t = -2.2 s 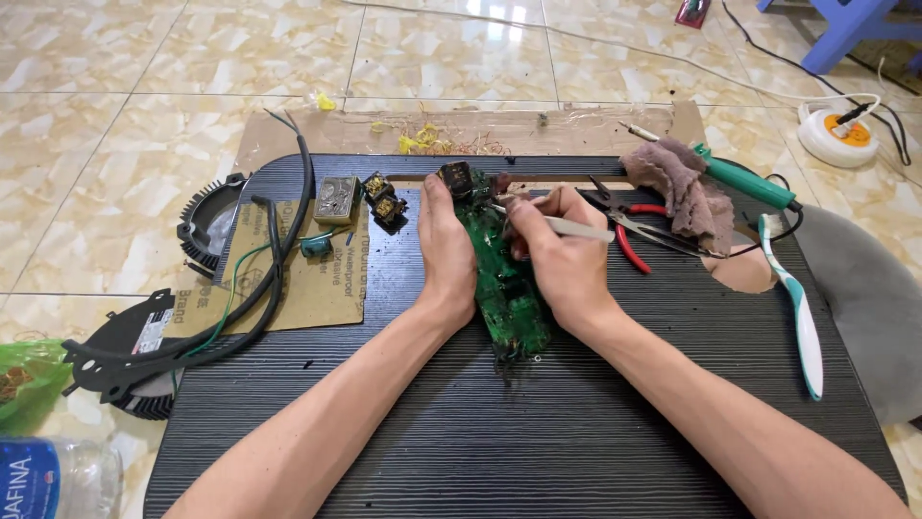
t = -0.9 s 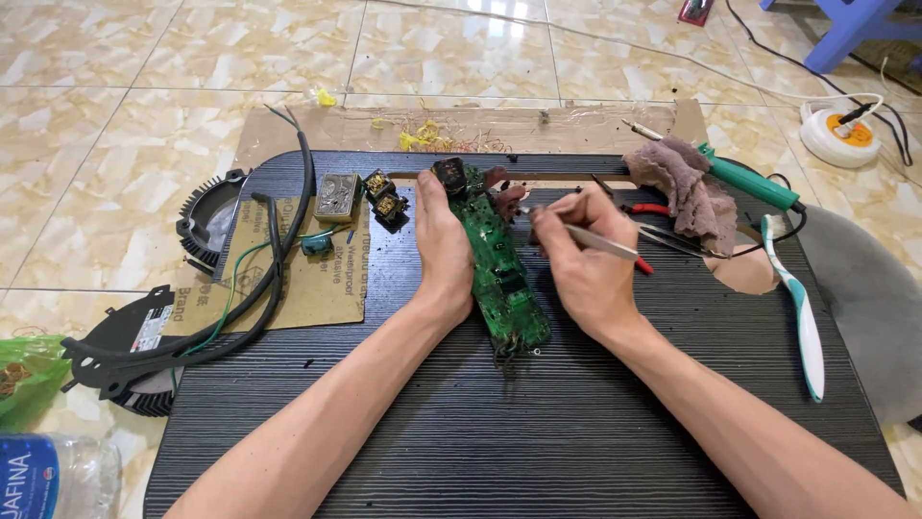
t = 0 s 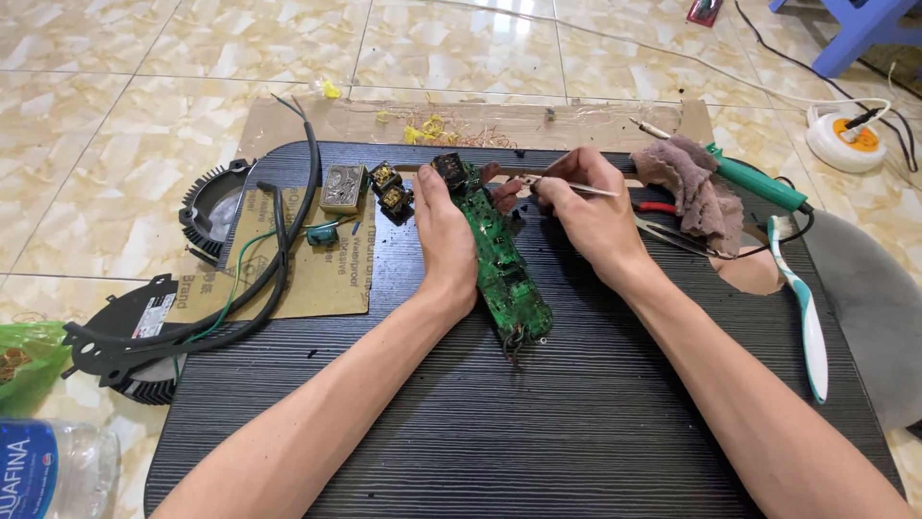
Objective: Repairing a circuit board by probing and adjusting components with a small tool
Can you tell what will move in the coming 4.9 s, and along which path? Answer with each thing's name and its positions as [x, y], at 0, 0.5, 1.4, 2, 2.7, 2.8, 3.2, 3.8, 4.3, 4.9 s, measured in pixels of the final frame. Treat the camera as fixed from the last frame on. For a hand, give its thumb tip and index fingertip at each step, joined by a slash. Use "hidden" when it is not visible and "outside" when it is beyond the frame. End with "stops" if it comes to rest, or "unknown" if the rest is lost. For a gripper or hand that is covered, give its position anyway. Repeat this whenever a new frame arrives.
green circuit board: [497, 257] [496, 255] [473, 239] [473, 244] [456, 253] [454, 252] [459, 258] [486, 252] [488, 252] [485, 262]
metal tweezers: [568, 185] [579, 181] [546, 182] [565, 157] [546, 156] [572, 145] [565, 140] [596, 191] [579, 207] [572, 215]
left hand: [419, 169]/[444, 157] [422, 159]/[413, 169] [383, 163]/[425, 151] [383, 165]/[405, 157] [367, 176]/[399, 169] [368, 173]/[397, 165] [377, 173]/[406, 169] [433, 141]/[495, 155] [446, 148]/[495, 153] [457, 156]/[506, 165]
right hand: [541, 184]/[540, 177] [553, 178]/[543, 161] [502, 172]/[493, 151] [521, 133]/[514, 117] [499, 124]/[490, 116] [535, 116]/[525, 105] [528, 116]/[522, 108] [559, 191]/[558, 184] [534, 215]/[539, 190] [515, 221]/[535, 214]

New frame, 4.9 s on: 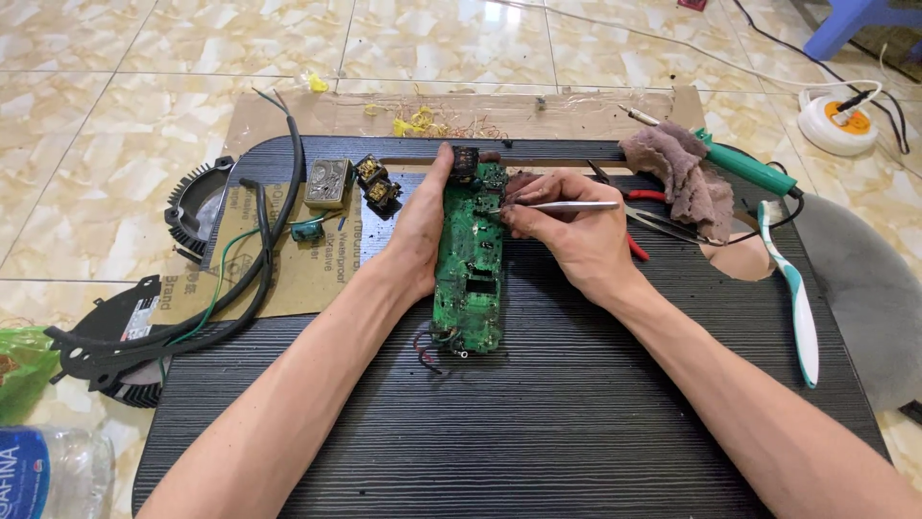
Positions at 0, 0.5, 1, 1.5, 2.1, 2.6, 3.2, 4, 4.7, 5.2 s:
metal tweezers: [556, 206] [562, 204] [556, 198] [537, 238] [543, 233] [560, 197] [560, 199] [542, 232] [559, 208] [561, 204]
left hand: [440, 148]/[490, 157] [450, 143]/[497, 159] [449, 158]/[496, 166] [447, 153]/[496, 181] [456, 150]/[477, 185] [458, 145]/[497, 175] [458, 153]/[492, 185] [456, 152]/[477, 181] [455, 145]/[487, 176] [444, 144]/[480, 172]
right hand: [499, 214]/[519, 205] [502, 209]/[522, 201] [501, 203]/[519, 205] [489, 233]/[510, 236] [499, 230]/[522, 231] [508, 205]/[524, 205] [511, 202]/[525, 208] [496, 233]/[517, 232] [506, 205]/[517, 206] [515, 209]/[512, 194]

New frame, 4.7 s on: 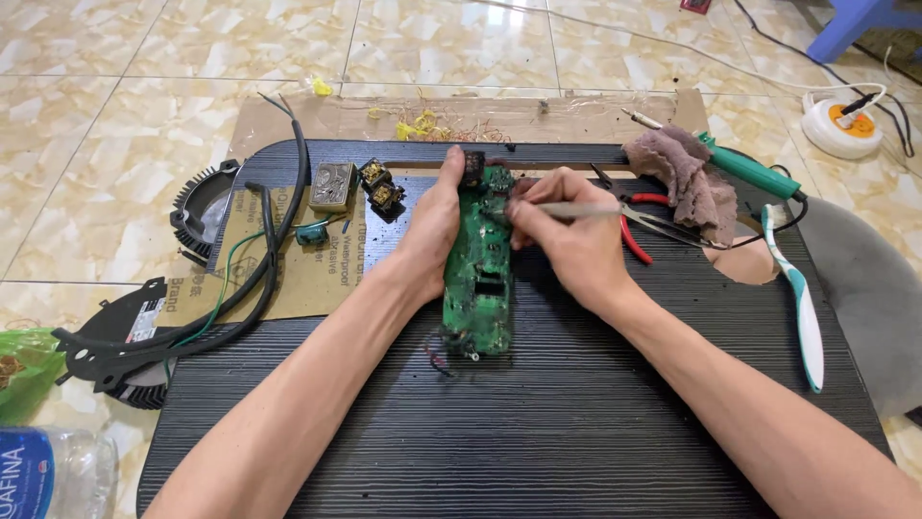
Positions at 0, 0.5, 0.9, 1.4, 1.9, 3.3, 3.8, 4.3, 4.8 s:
green circuit board: [480, 257] [475, 254] [466, 252] [468, 248] [468, 248] [466, 251] [465, 256] [470, 248] [469, 241]
metal tweezers: [562, 211] [564, 206] [549, 217] [542, 221] [539, 215] [522, 223] [516, 229] [532, 208] [547, 191]
left hand: [459, 148]/[490, 179] [447, 147]/[482, 174] [438, 142]/[489, 155] [429, 145]/[481, 156] [438, 142]/[485, 152] [438, 151]/[483, 160] [447, 148]/[490, 161] [433, 148]/[481, 156] [414, 140]/[478, 151]
right hand: [508, 208]/[519, 209] [517, 211]/[515, 196] [581, 216]/[504, 202] [540, 228]/[519, 211] [521, 220]/[510, 208] [506, 221]/[509, 226] [511, 220]/[509, 242] [514, 207]/[518, 209] [536, 193]/[544, 191]

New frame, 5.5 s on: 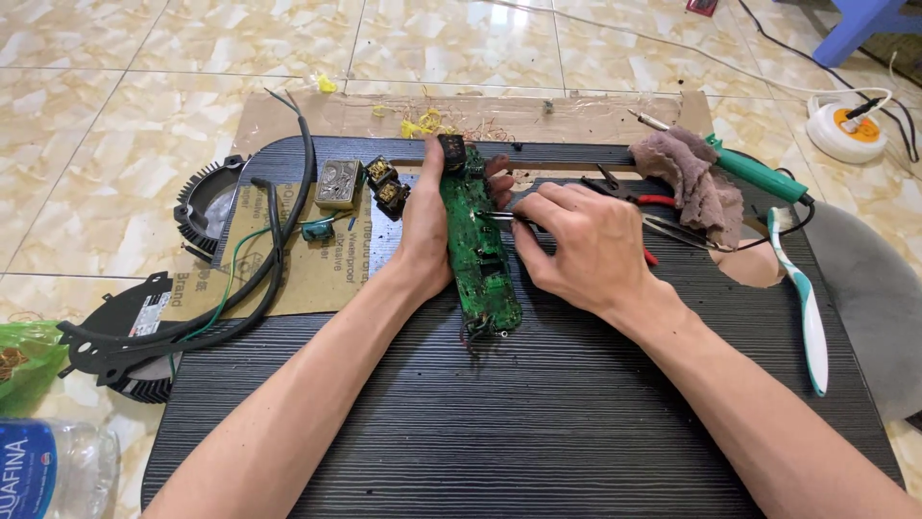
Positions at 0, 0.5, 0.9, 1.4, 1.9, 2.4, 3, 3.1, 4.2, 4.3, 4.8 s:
metal tweezers: [524, 219] [530, 227] [530, 227] [533, 225] [534, 223] [527, 234] [531, 227] [547, 212] [527, 228] [527, 229] [559, 202]
left hand: [423, 134]/[482, 151] [428, 140]/[467, 146] [431, 138]/[485, 152] [436, 140]/[502, 165] [442, 139]/[507, 166] [439, 144]/[501, 167] [433, 138]/[498, 163] [429, 139]/[498, 161] [411, 134]/[463, 133] [413, 134]/[465, 133] [424, 142]/[474, 142]
right hand: [508, 220]/[522, 220] [514, 227]/[516, 229] [512, 228]/[511, 224] [514, 229]/[514, 227] [517, 229]/[516, 224] [510, 234]/[509, 244] [510, 229]/[509, 227] [523, 211]/[518, 206] [515, 231]/[515, 226] [516, 230]/[514, 228] [538, 205]/[533, 199]

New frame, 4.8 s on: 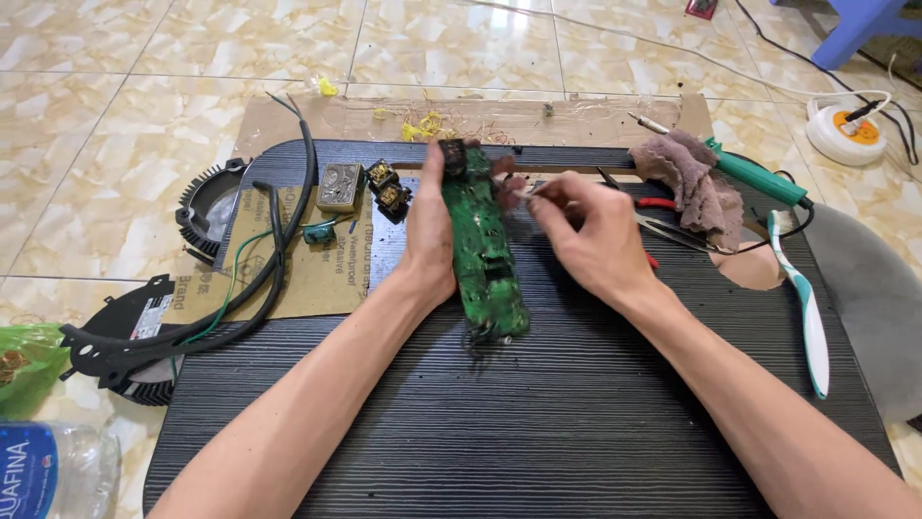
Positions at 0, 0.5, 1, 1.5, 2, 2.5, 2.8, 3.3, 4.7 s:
metal tweezers: [559, 202] [542, 190] [544, 197] [564, 185] [522, 225] [516, 231] [530, 225] [526, 231] [525, 230]
left hand: [424, 143]/[473, 143] [408, 143]/[463, 145] [427, 140]/[486, 151] [421, 140]/[479, 149] [417, 135]/[469, 138] [429, 137]/[486, 154] [404, 140]/[472, 145] [408, 142]/[484, 148] [400, 135]/[489, 146]
right hand: [538, 206]/[533, 199] [539, 191]/[536, 188] [533, 193]/[523, 191] [552, 190]/[550, 160] [519, 227]/[518, 221] [511, 230]/[508, 226] [522, 224]/[520, 221] [513, 229]/[519, 230] [516, 233]/[528, 231]

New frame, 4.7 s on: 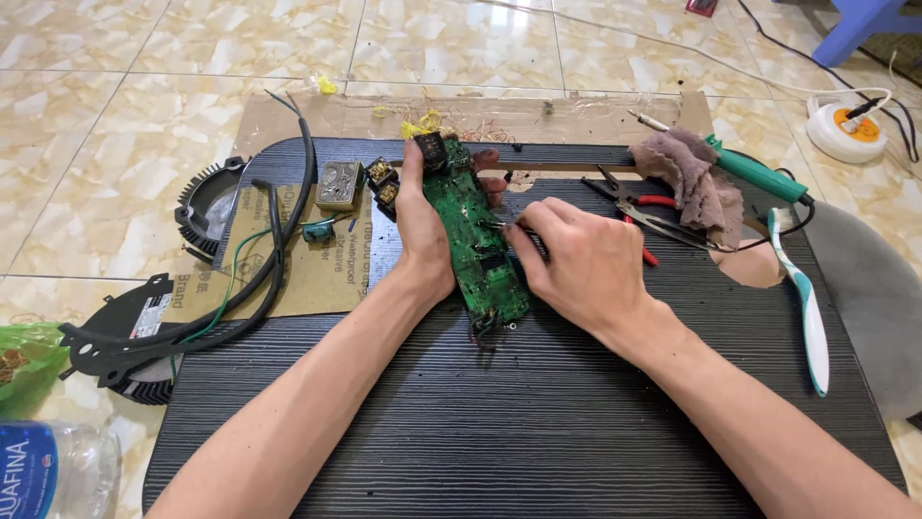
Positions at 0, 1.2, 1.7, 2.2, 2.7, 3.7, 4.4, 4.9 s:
left hand: [397, 135]/[487, 145] [422, 142]/[501, 165] [411, 143]/[488, 158] [419, 143]/[480, 159] [442, 132]/[501, 147] [409, 130]/[459, 136] [409, 131]/[457, 136] [426, 132]/[474, 142]
right hand: [514, 232]/[526, 231] [511, 235]/[521, 250] [506, 231]/[515, 255] [512, 232]/[519, 233] [512, 235]/[535, 252] [518, 238]/[518, 244] [518, 232]/[525, 241] [506, 229]/[517, 230]

